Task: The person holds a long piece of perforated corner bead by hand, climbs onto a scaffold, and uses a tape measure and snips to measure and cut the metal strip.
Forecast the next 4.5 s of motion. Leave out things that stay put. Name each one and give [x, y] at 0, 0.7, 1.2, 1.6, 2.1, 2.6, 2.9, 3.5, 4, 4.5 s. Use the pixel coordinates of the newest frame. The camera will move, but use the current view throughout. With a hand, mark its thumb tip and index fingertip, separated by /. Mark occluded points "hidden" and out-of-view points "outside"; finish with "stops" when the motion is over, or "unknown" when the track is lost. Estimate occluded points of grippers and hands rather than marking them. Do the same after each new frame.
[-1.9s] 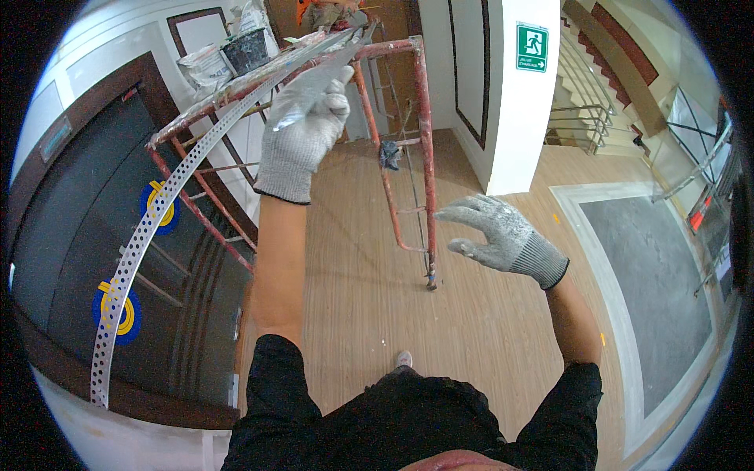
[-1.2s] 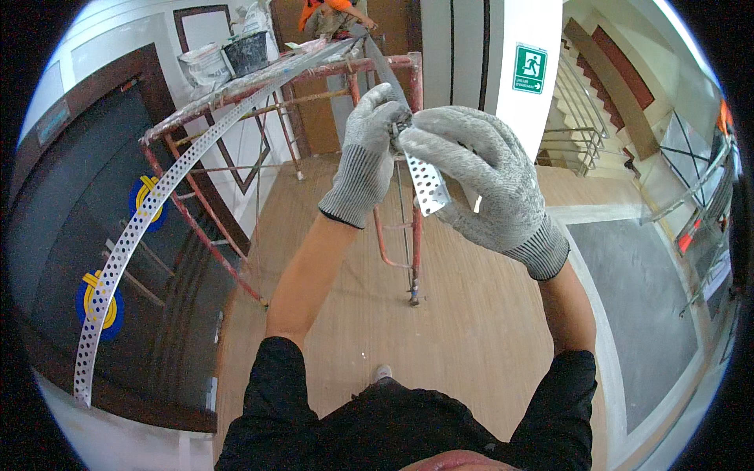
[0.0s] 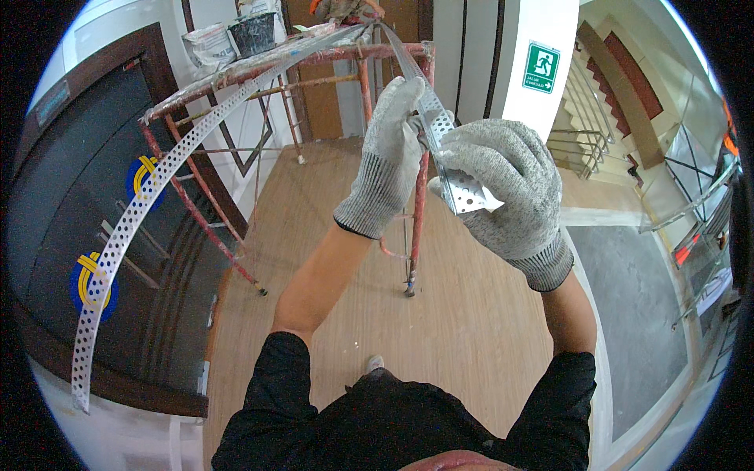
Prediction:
perforated metal corner bead: [429, 108] [431, 110] [452, 102] [455, 105] [466, 111] [448, 106] [390, 98] [339, 85] [295, 104] [445, 47]
left hand: [404, 88]/[425, 95] [400, 69]/[419, 76] [388, 71]/[402, 79] [375, 85]/[388, 89] [314, 196]/[324, 180] [326, 274]/[330, 261] [360, 301]/[364, 293] [346, 332]/[349, 326] [270, 340]/[277, 333] [188, 382]/[194, 373]
right hand: [448, 186]/[449, 154] [456, 167]/[450, 127] [458, 145]/[478, 95] [450, 146]/[472, 84] [469, 185]/[511, 106] [464, 184]/[513, 81] [432, 201]/[459, 93] [403, 160]/[392, 126] [364, 131]/[359, 74] [335, 232]/[353, 208]

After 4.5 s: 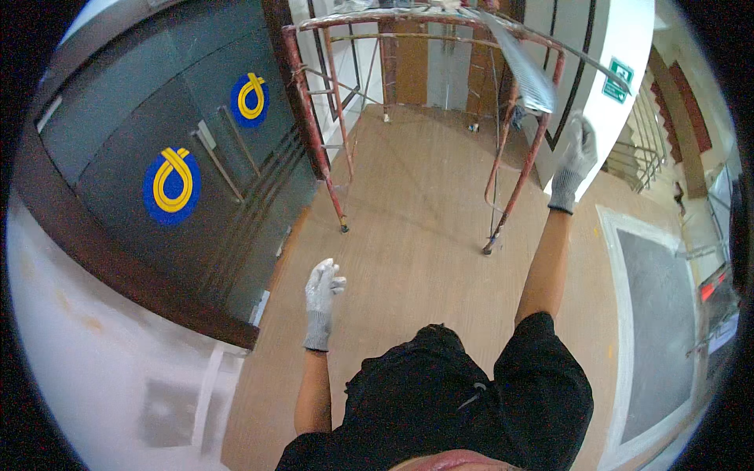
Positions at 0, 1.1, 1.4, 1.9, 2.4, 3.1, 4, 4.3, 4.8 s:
perforated metal corner bead: [568, 51] [568, 51] [568, 51] [568, 51] [568, 51] [568, 51] [568, 51] [568, 51] [526, 54]
left hand: [329, 268]/[332, 262] [332, 307]/[334, 306] [296, 292]/[299, 295] [288, 258]/[294, 261] [291, 21]/[295, 16] [290, 33]/[293, 35] [317, 40]/[313, 48] [317, 30]/[314, 37] [318, 39]/[305, 43]
right hand: [576, 122]/[577, 117] [334, 19]/[338, 15] [343, 12]/[352, 14] [354, 17]/[360, 17] [343, 15]/[349, 14] [335, 33]/[338, 36] outside outside outside/[501, 3]

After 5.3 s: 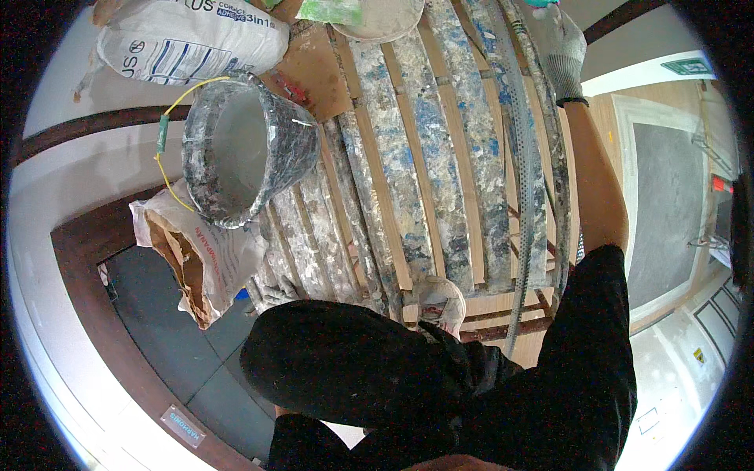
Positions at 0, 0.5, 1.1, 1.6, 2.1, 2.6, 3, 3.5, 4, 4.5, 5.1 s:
perforated metal corner bead: [565, 118] [570, 139] [585, 165] [537, 157] [528, 159] [517, 120] [523, 108] [524, 111] [520, 114] [528, 131] [523, 129]
teal tape measure with yellow blade: [542, 4] [549, 19] [560, 37] [579, 116] [586, 222] [589, 188] [584, 210] [581, 260] [585, 275] [576, 259] [566, 246]
red-handled snips: hidden hidden hidden outside outside outside outside outside outside [540, 15] [531, 143]
left hand: [280, 284]/[273, 283] [301, 286]/[294, 284] [457, 85]/[455, 86] [573, 34]/[561, 59] [592, 136]/[588, 139] [594, 156]/[591, 163] [603, 152]/[594, 160] [599, 150]/[591, 153] [512, 13]/outside [523, 13]/[520, 1] [528, 128]/[532, 129]
right hand: [548, 9]/[543, 11] [561, 34]/[553, 37] [577, 60]/[570, 53] [598, 156]/[580, 170] [587, 259]/[580, 254] [581, 188]/[600, 172] [585, 209]/[598, 196] [591, 230]/[580, 235] [599, 245]/[586, 261] [587, 231]/[583, 227] [577, 221]/[573, 217]

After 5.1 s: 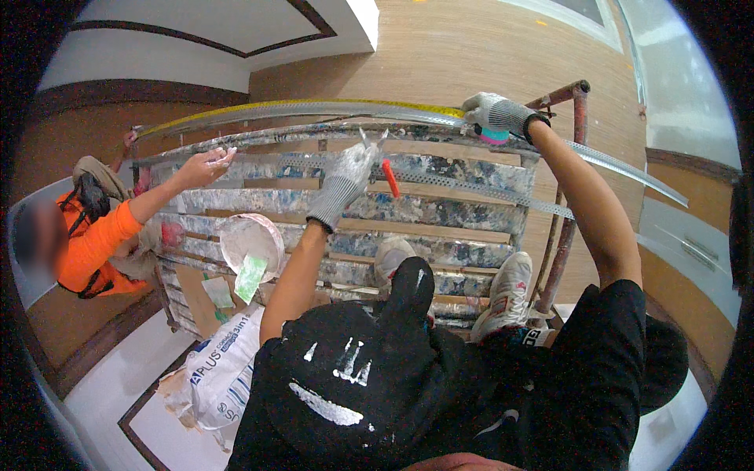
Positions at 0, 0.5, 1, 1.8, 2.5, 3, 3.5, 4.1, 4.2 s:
teal tape measure with yellow blade: [492, 133] [490, 135] [490, 136] [491, 138] [489, 138] [486, 138] [439, 139] [282, 173] [283, 173]
red-handled snips: [381, 162] [405, 177] [396, 196] [385, 155] [386, 160] [387, 163] [392, 171] [399, 178] [399, 179]
left hand: [368, 159]/[371, 150] [404, 184]/[403, 176] [406, 184]/[409, 176] [401, 131]/[391, 143] [399, 133]/[393, 143] [399, 139]/[397, 144] [403, 135]/[399, 136] [410, 132]/[408, 129] [409, 133]/[408, 130]
right hand: [467, 118]/[466, 117] [468, 117]/[466, 115] [468, 118]/[467, 115] [466, 119]/[465, 115] [467, 121]/[464, 114] [467, 114]/[465, 110] [457, 113]/[445, 112] [275, 160]/[289, 160] [275, 161]/[289, 159]

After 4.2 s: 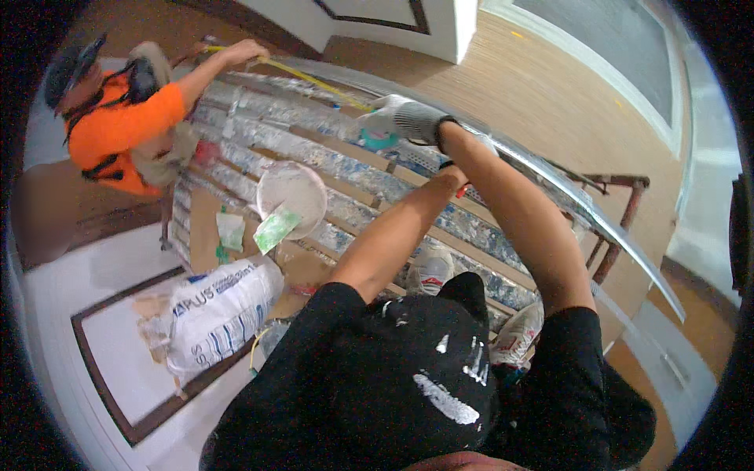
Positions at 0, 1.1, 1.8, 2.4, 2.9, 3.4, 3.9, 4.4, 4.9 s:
perforated metal corner bead: [471, 127] [480, 129] [486, 132] [484, 128] [484, 131] [488, 133] [497, 131] [530, 132] [544, 140]
teal tape measure with yellow blade: [378, 138] [356, 139] [220, 239] stops
red-handled snips: [462, 191] hidden [460, 179] [461, 173] [460, 172] [465, 171] [485, 170] [510, 167] [524, 171]
left hand: [487, 153]/[485, 150] [480, 156]/[476, 156] [485, 152]/[483, 151] [476, 148]/[471, 146] [475, 151]/[470, 147] [476, 151]/[478, 144] [492, 127]/[492, 117] [528, 130]/[523, 123] [539, 134]/[537, 125]
right hand: [362, 123]/[373, 128] [360, 135]/[364, 134] [508, 132]/[507, 135] [463, 177]/[462, 179] [448, 180]/[463, 169] [449, 186]/[459, 173] [470, 197]/[473, 184] [493, 181]/[498, 178] [500, 184]/[516, 175]

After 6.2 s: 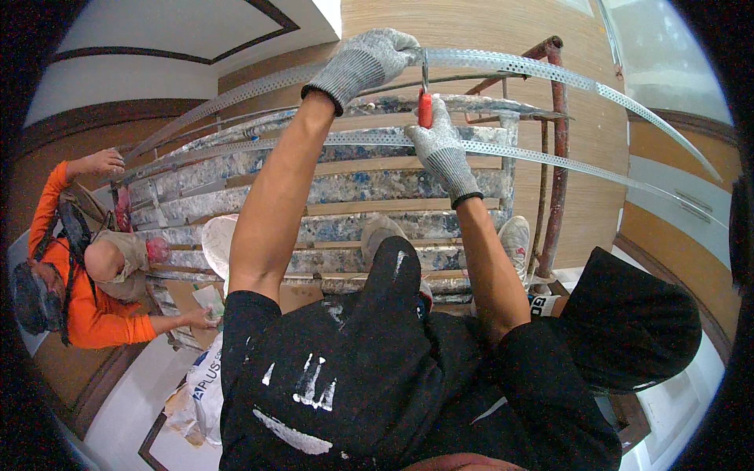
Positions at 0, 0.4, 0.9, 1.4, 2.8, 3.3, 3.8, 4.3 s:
left hand: [415, 55]/[411, 47] [422, 56]/[413, 46] [422, 55]/[413, 47] [426, 54]/[418, 46] [417, 68]/[407, 58] [413, 67]/[406, 60] [415, 68]/[406, 60] [421, 68]/[417, 68]
right hand: [411, 125]/[428, 99] [415, 119]/[435, 102] [419, 112]/[430, 114] [424, 110]/[435, 111] [401, 122]/[413, 113] [409, 120]/[421, 110] [411, 116]/[420, 114] [417, 115]/[427, 121]

